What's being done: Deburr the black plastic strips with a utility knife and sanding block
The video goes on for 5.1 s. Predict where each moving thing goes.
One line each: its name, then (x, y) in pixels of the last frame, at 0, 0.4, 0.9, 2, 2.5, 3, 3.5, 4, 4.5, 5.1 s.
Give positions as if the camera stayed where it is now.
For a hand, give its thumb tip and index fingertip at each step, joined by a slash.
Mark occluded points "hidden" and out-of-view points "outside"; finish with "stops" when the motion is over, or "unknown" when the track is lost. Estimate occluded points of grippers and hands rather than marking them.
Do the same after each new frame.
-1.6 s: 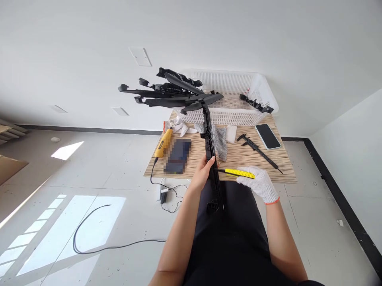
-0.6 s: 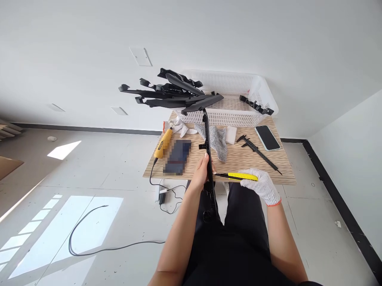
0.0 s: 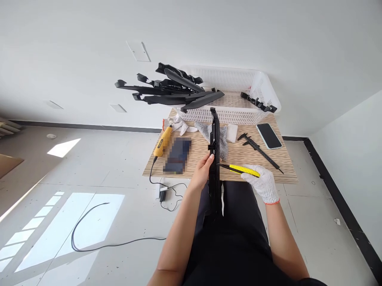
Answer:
yellow and black utility knife: (240, 169) (237, 170) (240, 166) (240, 170) (238, 171) (238, 172) (239, 170) (242, 165) (242, 165) (245, 161)
right hand: (241, 174)/(242, 167) (239, 174)/(240, 167) (240, 174)/(241, 164) (241, 175)/(241, 166) (239, 177)/(238, 167) (240, 177)/(239, 167) (240, 175)/(240, 166) (242, 171)/(244, 166) (242, 171)/(243, 166) (246, 167)/(247, 162)

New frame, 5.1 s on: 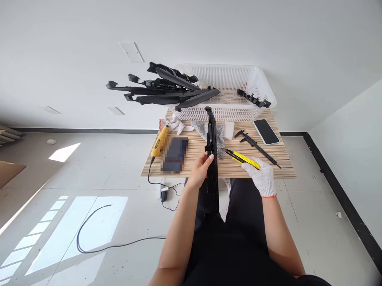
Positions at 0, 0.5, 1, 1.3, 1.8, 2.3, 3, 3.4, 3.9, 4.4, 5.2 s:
long black plastic strip: (213, 162) (210, 166) (211, 167) (213, 171) (215, 172) (218, 172) stops
left hand: (214, 155)/(214, 155) (217, 158)/(212, 155) (208, 148)/(212, 153) (218, 155)/(212, 139) unknown

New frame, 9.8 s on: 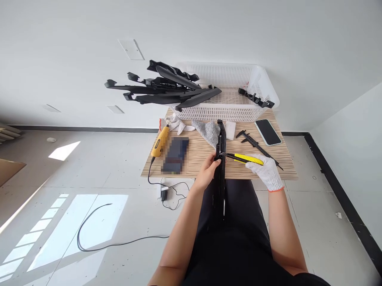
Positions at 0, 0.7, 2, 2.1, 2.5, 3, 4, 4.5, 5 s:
yellow and black utility knife: (245, 159) (249, 152) (248, 152) (248, 154) (246, 153) (245, 152) (245, 154) (249, 150) (246, 151)

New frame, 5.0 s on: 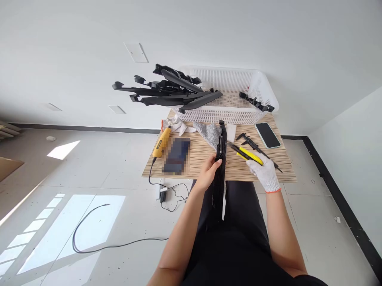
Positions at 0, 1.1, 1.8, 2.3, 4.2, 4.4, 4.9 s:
yellow and black utility knife: (247, 153) (237, 162) (251, 148) (256, 147) hidden (241, 151) (241, 151)
left hand: (221, 159)/(224, 156) (221, 159)/(222, 158) (231, 142)/(225, 129) (236, 154)/(235, 148) (222, 158)/(222, 153) stops
right hand: (246, 161)/(245, 153) (241, 165)/(241, 157) (251, 155)/(251, 150) (256, 153)/(256, 150) unknown

